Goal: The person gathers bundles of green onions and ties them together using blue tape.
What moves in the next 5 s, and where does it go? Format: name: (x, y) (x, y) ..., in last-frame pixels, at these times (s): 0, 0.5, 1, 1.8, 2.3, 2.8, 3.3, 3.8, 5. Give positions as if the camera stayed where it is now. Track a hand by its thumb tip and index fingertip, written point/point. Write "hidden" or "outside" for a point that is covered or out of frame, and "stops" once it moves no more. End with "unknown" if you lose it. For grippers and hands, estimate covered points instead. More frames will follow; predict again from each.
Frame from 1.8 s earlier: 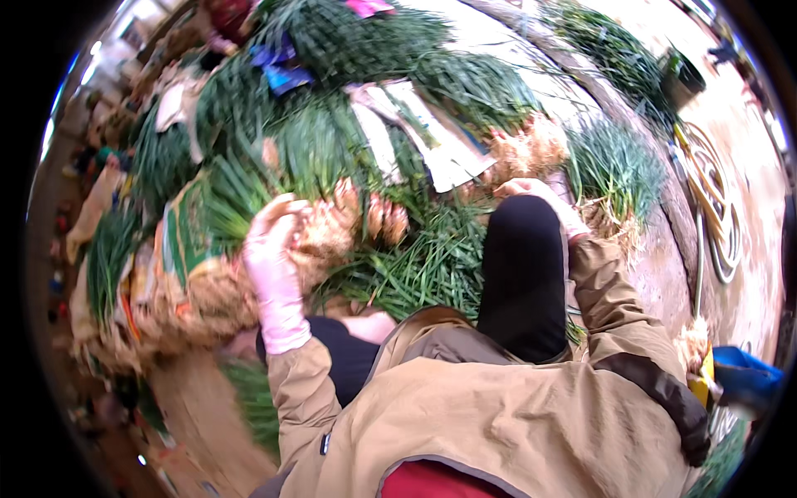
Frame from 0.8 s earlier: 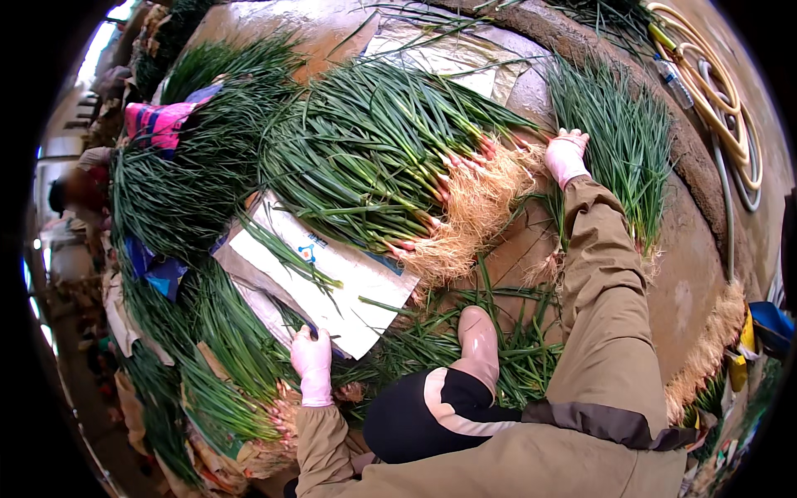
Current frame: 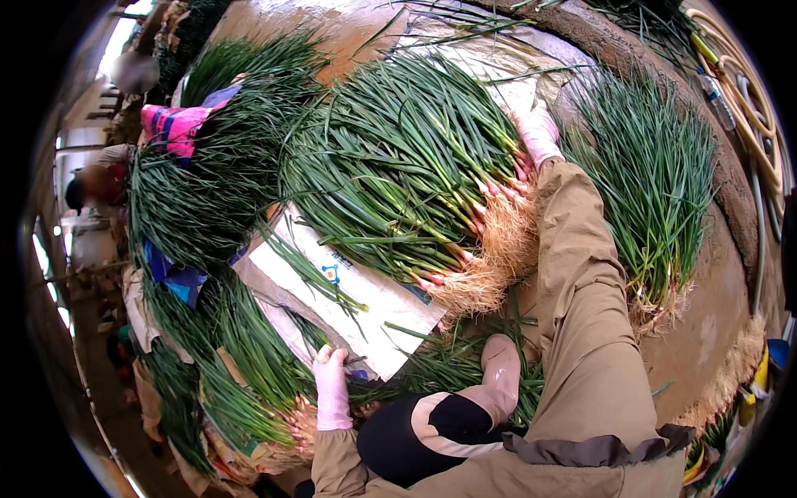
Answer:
white woven sack with blue logo: (349, 296) (326, 324) (326, 315) (259, 335) (258, 368) (287, 353) (267, 414) stops
large pile of green onions: (411, 181) (377, 209) (387, 179) (367, 226) (316, 289) (309, 331) stops
left hand: (346, 350)/(340, 355) (319, 332)/(321, 319) (356, 309)/(335, 308) (264, 303)/(272, 292) (262, 374)/(269, 369) (288, 369)/(292, 367) (287, 399)/(282, 394) (360, 447)/(361, 439) (381, 421)/(382, 414)
right hand: (511, 110)/(535, 110) (457, 79)/(453, 69) (461, 85)/(470, 79) (454, 93)/(434, 79) (374, 235)/(393, 200) (492, 346)/(463, 334) (418, 449)/(423, 442) (448, 351)/(446, 345) (319, 359)/(322, 351)

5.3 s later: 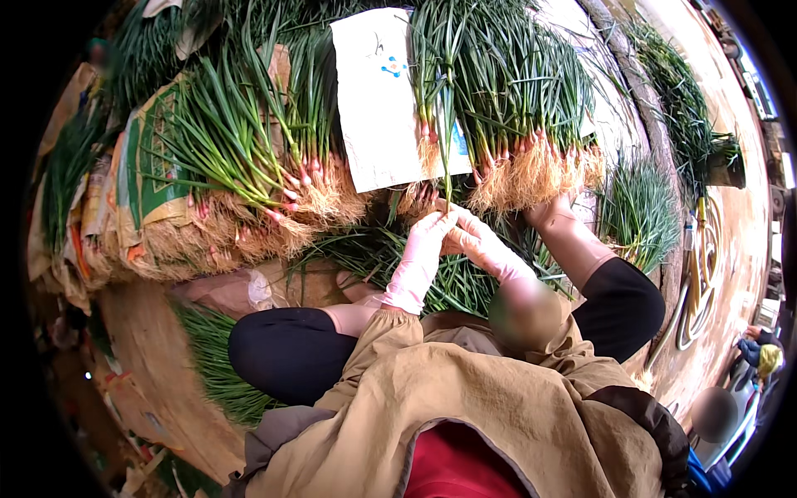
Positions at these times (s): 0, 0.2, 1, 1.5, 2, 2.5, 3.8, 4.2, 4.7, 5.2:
bunch of green onions: (448, 156) (436, 167) (437, 178) (369, 182) (383, 171) (396, 187) (390, 174) (402, 177) (400, 173) (393, 169)
left hand: (446, 210)/(456, 217) (427, 216)/(444, 222) (427, 232)/(442, 246) (391, 234)/(410, 227) (412, 214)/(426, 199) (436, 224)/(446, 234) (429, 207)/(451, 202) (440, 221)/(449, 223) (434, 210)/(445, 221) (432, 208)/(443, 199)
right hand: (447, 226)/(435, 204) (449, 188)/(417, 194) (451, 217)/(445, 234) (451, 235)/(470, 235) (492, 128)/(495, 135) (441, 189)/(431, 194) (442, 188)/(436, 192) (435, 181)/(432, 188) (430, 181)/(426, 198) (460, 116)/(466, 109)

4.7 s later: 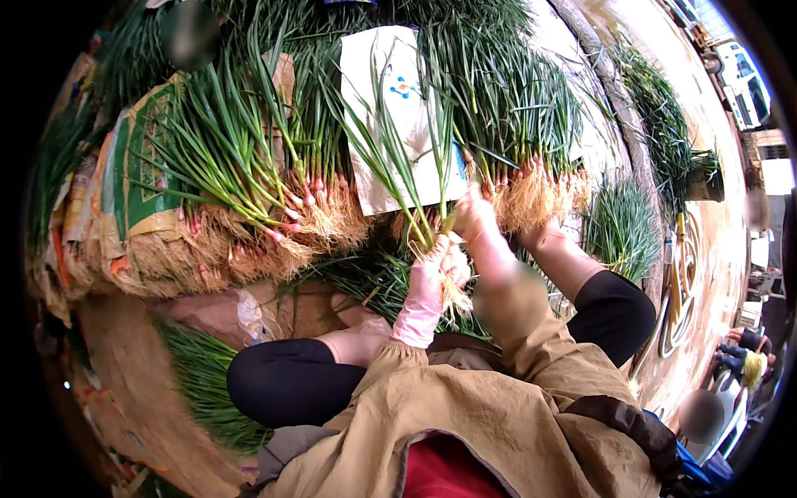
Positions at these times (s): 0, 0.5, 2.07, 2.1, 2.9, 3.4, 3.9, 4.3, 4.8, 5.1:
bunch of green onions: (411, 197) (400, 192) (395, 194) (392, 196) (415, 200) (418, 200) (409, 193) (416, 193) stops
left hand: (444, 235)/(454, 246) (439, 232)/(448, 223) (437, 238)/(444, 229) (433, 237)/(437, 228) (441, 247)/(449, 253) (439, 240)/(453, 243) (447, 242)/(455, 233) (448, 239)/(455, 238) (456, 244)/(469, 246) (456, 242)/(472, 240)
right hand: (433, 204)/(427, 221) (463, 141)/(469, 134) (476, 176)/(486, 181) (469, 173)/(477, 180) (442, 218)/(437, 231) (460, 208)/(450, 220) (481, 187)/(494, 189) (454, 227)/(444, 232) (480, 192)/(468, 206) (467, 200)/(465, 205)

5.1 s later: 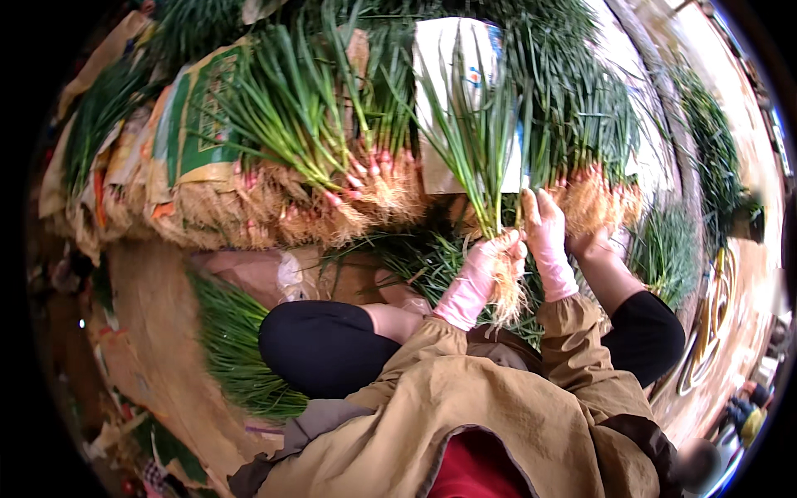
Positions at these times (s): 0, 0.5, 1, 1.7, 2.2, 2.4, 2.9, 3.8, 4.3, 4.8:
bunch of green onions: (482, 181) (467, 174) (457, 180) (474, 184) (465, 178) (472, 178) (478, 187) (475, 187) (471, 177) (470, 185)
left hand: (510, 233)/(525, 234) (495, 224)/(507, 225) (485, 235)/(494, 230) (497, 238)/(502, 237) (494, 229)/(503, 227) (503, 232)/(509, 225) (503, 239)/(509, 242) (500, 237)/(505, 241) (506, 232)/(513, 227) (501, 236)/(507, 239)
right hand: (524, 195)/(522, 200) (506, 192)/(502, 182) (520, 177)/(523, 169) (498, 214)/(500, 218) (525, 211)/(535, 218) (551, 162)/(550, 169) (511, 207)/(508, 219) (506, 216)/(508, 218) (559, 157)/(565, 166) (521, 203)/(509, 210)

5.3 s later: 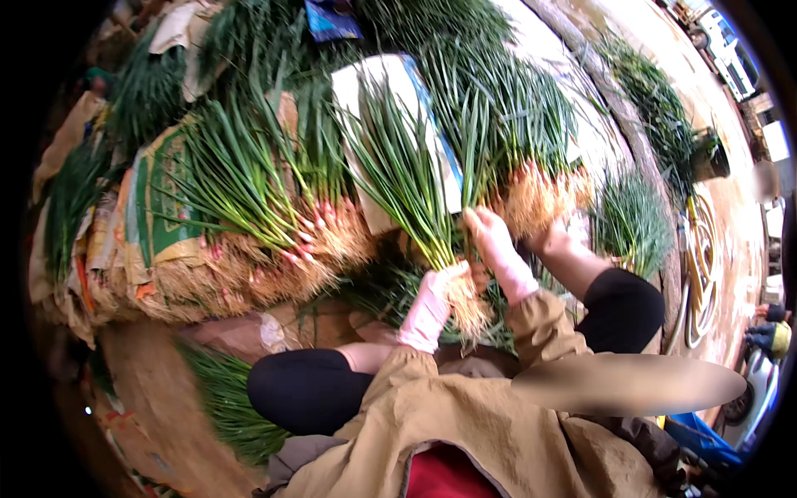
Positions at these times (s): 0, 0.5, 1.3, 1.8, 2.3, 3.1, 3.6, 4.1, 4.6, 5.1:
bunch of green onions: (418, 214) (428, 211) (415, 206) (418, 196) (399, 203) (395, 206) (412, 210) (415, 213) (408, 206) (420, 214)
left hand: (464, 264)/(475, 267) (461, 258)/(475, 262) (465, 262)/(476, 264) (473, 249)/(473, 239) (453, 251)/(457, 241) (451, 247)/(449, 239) (458, 254)/(458, 248) (450, 258)/(456, 255) (455, 252)/(461, 240) (473, 259)/(474, 254)
right hand: (467, 213)/(463, 222) (472, 249)/(461, 252) (452, 216)/(447, 224) (507, 172)/(506, 179) (503, 185)/(511, 189) (493, 183)/(491, 190) (472, 215)/(464, 223) (454, 220)/(448, 222) (491, 210)/(500, 212) (471, 224)/(464, 228)

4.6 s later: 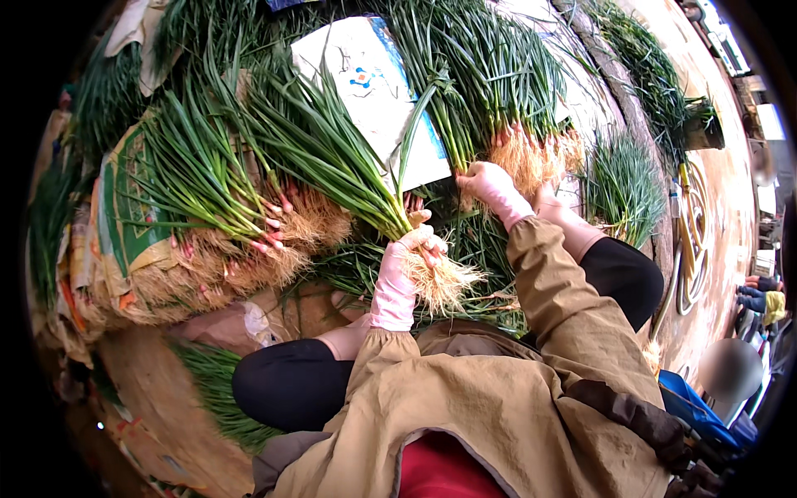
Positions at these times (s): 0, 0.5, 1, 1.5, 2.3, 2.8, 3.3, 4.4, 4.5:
bunch of green onions: (367, 187) (382, 193) (384, 191) (380, 197) (363, 198) (363, 194) (375, 189) (374, 187) (361, 189)
single green onion: hidden (445, 169) (438, 169) (430, 168) (432, 174) (236, 211) (209, 199) stops
left hand: (423, 232)/(429, 218) (444, 236)/(444, 231) (440, 241)/(439, 237) (435, 246)/(436, 239) (424, 246)/(426, 243) (423, 242)/(421, 235) (426, 241)/(426, 233) (425, 230)/(429, 213) (415, 232)/(417, 219)
right hand: (461, 180)/(471, 181) (438, 199)/(432, 203) (447, 182)/(436, 196) (431, 187)/(423, 201) (446, 231)/(434, 236) (288, 324)/(268, 272) (447, 153)/(450, 160) (449, 150)/(454, 151) (444, 141)/(448, 144)

